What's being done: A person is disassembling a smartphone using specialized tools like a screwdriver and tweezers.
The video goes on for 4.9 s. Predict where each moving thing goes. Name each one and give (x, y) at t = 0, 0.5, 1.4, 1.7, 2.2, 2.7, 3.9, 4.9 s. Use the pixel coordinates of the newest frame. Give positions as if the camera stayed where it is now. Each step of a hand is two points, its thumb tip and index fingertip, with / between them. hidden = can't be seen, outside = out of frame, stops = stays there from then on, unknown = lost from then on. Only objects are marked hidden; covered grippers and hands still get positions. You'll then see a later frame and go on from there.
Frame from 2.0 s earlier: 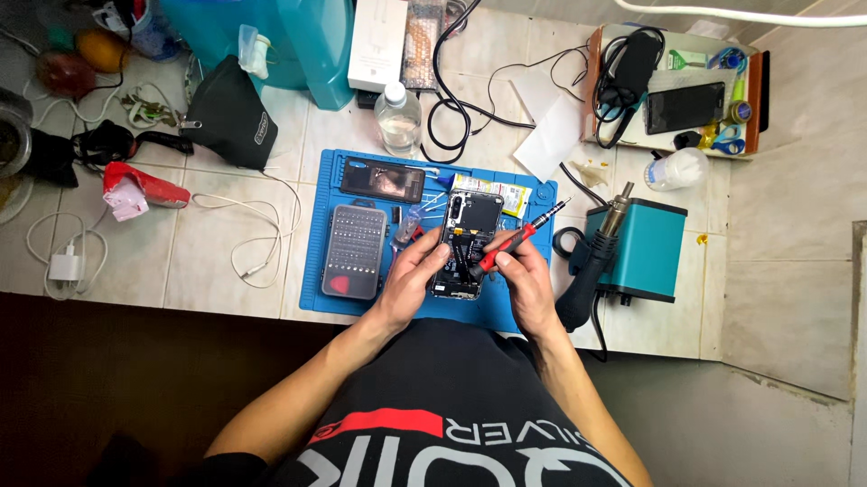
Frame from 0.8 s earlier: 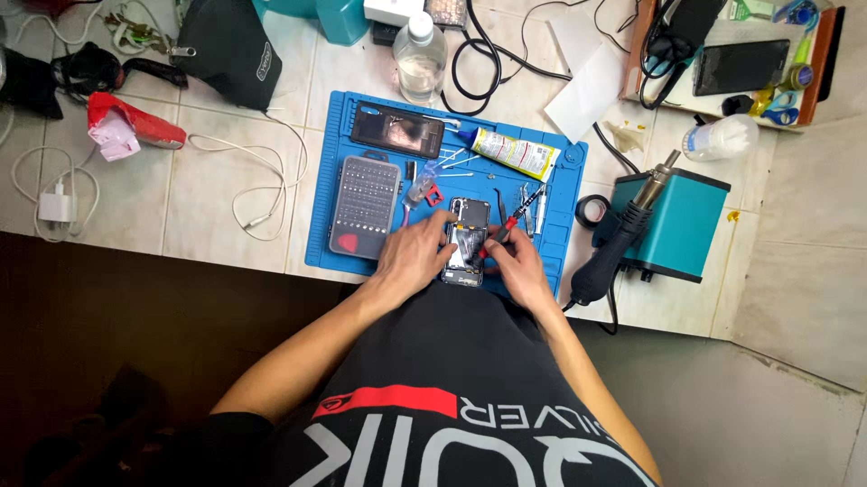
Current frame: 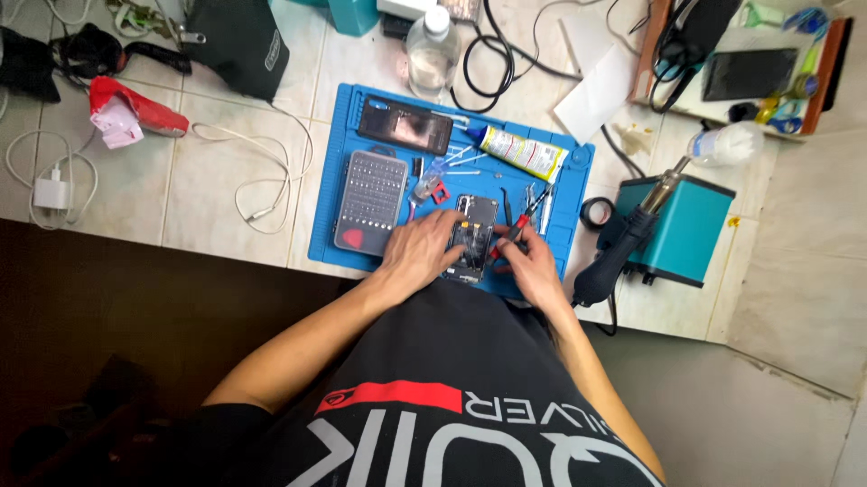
red and black screwdriver: (518, 226) (527, 210) (510, 198) (510, 198) (506, 199) (490, 199) hidden hidden
right hand: (496, 239)/(499, 247) (522, 230)/(538, 223) (513, 201)/(526, 197) (510, 198)/(524, 194) (505, 199)/(520, 196) (494, 206)/(504, 200) (467, 186)/(486, 185) (474, 187)/(488, 162)

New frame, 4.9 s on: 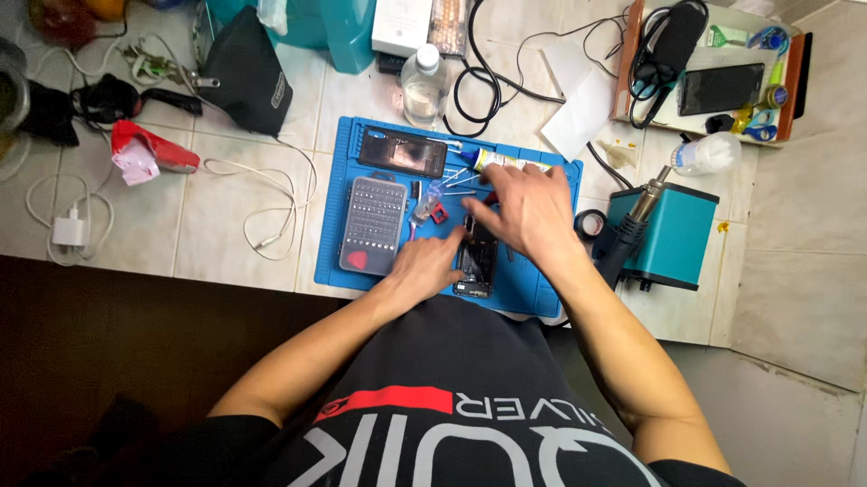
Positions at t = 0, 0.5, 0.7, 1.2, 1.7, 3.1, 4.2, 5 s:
opened smartphone: (477, 257) (479, 262) (481, 266) (481, 271) (480, 269) (483, 258) (493, 266) (493, 266)
red and black screwdriver: hidden hidden hidden hidden hidden (496, 203) (546, 213) (515, 213)
left hand: (459, 275)/(461, 230) (462, 277)/(460, 229) (464, 277)/(464, 228) (462, 280)/(464, 235) (462, 278)/(461, 235) (464, 279)/(468, 241) (500, 269)/(504, 236) (517, 218)/(521, 211)
right hand: (474, 204)/(486, 180) (471, 204)/(485, 187) (477, 199)/(491, 197) (474, 198)/(481, 192) (475, 192)/(485, 198) (494, 202)/(495, 177) (572, 227)/(560, 232) (502, 250)/(515, 245)

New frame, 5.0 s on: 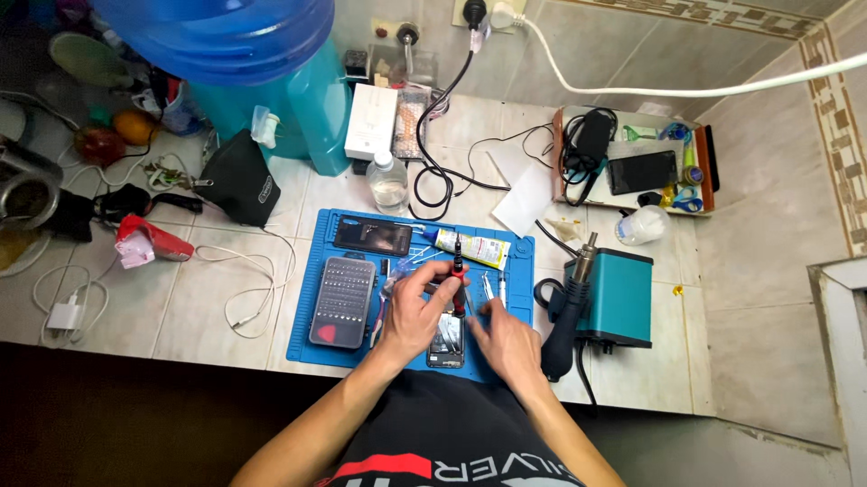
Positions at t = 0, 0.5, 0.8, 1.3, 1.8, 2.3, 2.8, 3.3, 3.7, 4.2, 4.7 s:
red and black screwdriver: (458, 275) (448, 275) (449, 274) (447, 274) (448, 277) (450, 278) (450, 277) (450, 272) (450, 272) (450, 273) (426, 278)
black curved tweezers: (471, 306) (471, 299) (470, 302) (490, 273) (509, 252) (478, 253) (476, 255) (473, 250) (471, 250) (473, 251) (479, 249)
left hand: (459, 278)/(463, 273) (448, 274)/(454, 270) (450, 275)/(455, 267) (447, 273)/(453, 267) (446, 276)/(453, 270) (447, 282)/(452, 276) (446, 279)/(453, 275) (448, 275)/(455, 270) (448, 275)/(454, 270) (447, 276)/(454, 272) (425, 277)/(433, 273)
right hand: (466, 318)/(479, 314) (473, 316)/(484, 315) (474, 321)/(482, 319) (499, 291)/(485, 270) (514, 264)/(506, 264) (484, 268)/(474, 269) (481, 269)/(473, 272) (480, 266)/(473, 270) (478, 267)/(471, 270) (479, 265)/(472, 269) (486, 260)/(482, 265)

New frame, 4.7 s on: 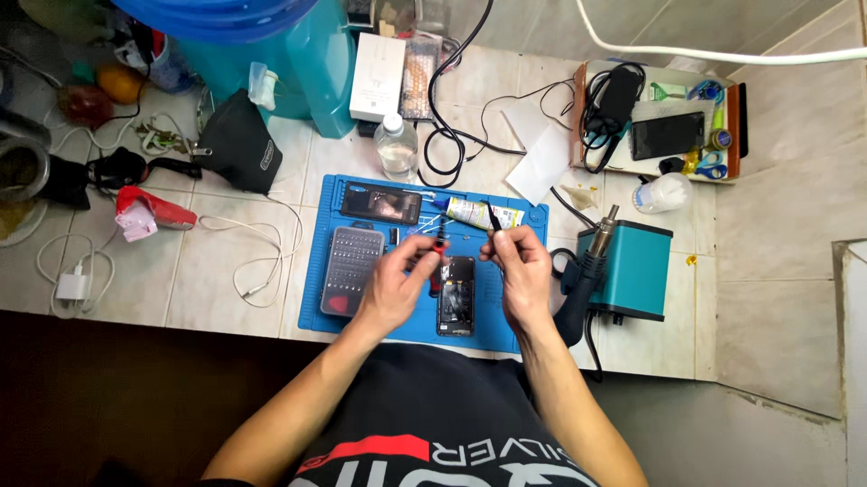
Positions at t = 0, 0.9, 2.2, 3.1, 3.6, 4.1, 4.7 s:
opened smartphone: (457, 295) (457, 295) (457, 295) (457, 293) (459, 293) (467, 286) (468, 271)
red and black screwdriver: (439, 253) (388, 249) (431, 275) (477, 289) (485, 282) (504, 284) (542, 274)
black curved tweezers: (494, 222) (434, 258) (493, 282) (488, 276) stops
left hand: (438, 252)/(445, 247) (384, 248)/(396, 242) (431, 278)/(426, 268) (443, 301)/(432, 287) (448, 299)/(434, 281) (451, 307)/(447, 289) (442, 293)/(440, 272)
right hand: (500, 232)/(495, 237) (443, 266)/(449, 268) (493, 293)/(502, 280) (465, 308)/(486, 317) (469, 303)/(484, 311) (476, 297)/(494, 309) (490, 283)/(516, 299)

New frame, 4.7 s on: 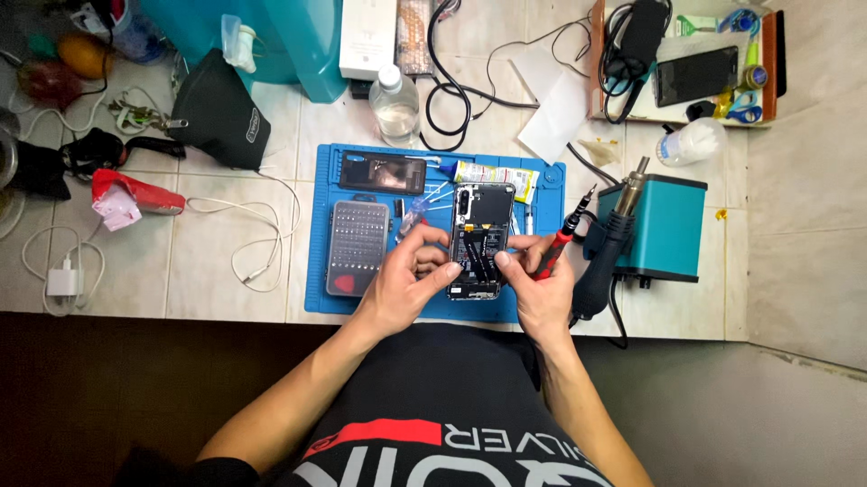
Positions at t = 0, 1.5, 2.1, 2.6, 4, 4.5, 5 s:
opened smartphone: (480, 241) (466, 246) (464, 245) (455, 240) (457, 250) stops
red and black screwdriver: (561, 239) (569, 244) (563, 236) (552, 209) (525, 216) (503, 199) (487, 216)
left hand: (453, 267)/(449, 244) (432, 197)/(503, 189) (432, 205)/(497, 191) (425, 189)/(478, 185) (458, 246)/(441, 225) (455, 272)/(438, 234) (452, 280)/(447, 240)
right hand: (504, 253)/(532, 268) (493, 264)/(532, 277) (491, 260)/(529, 273) (583, 219)/(561, 243) (551, 217)/(555, 218) (525, 208)/(530, 195) (492, 214)/(505, 208)

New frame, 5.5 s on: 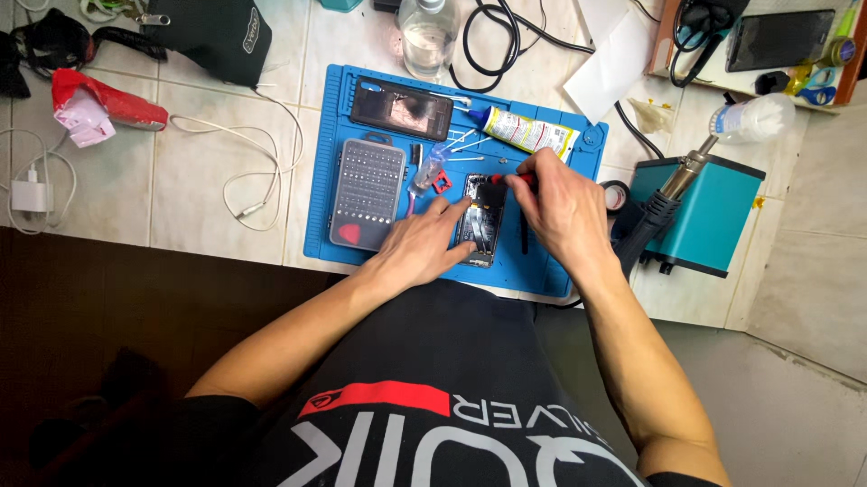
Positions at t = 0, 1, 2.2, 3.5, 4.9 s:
right hand: (511, 179)/(527, 171) (510, 176)/(522, 168) (482, 177)/(486, 168) (471, 154)/(481, 159) (487, 176)/(490, 156)

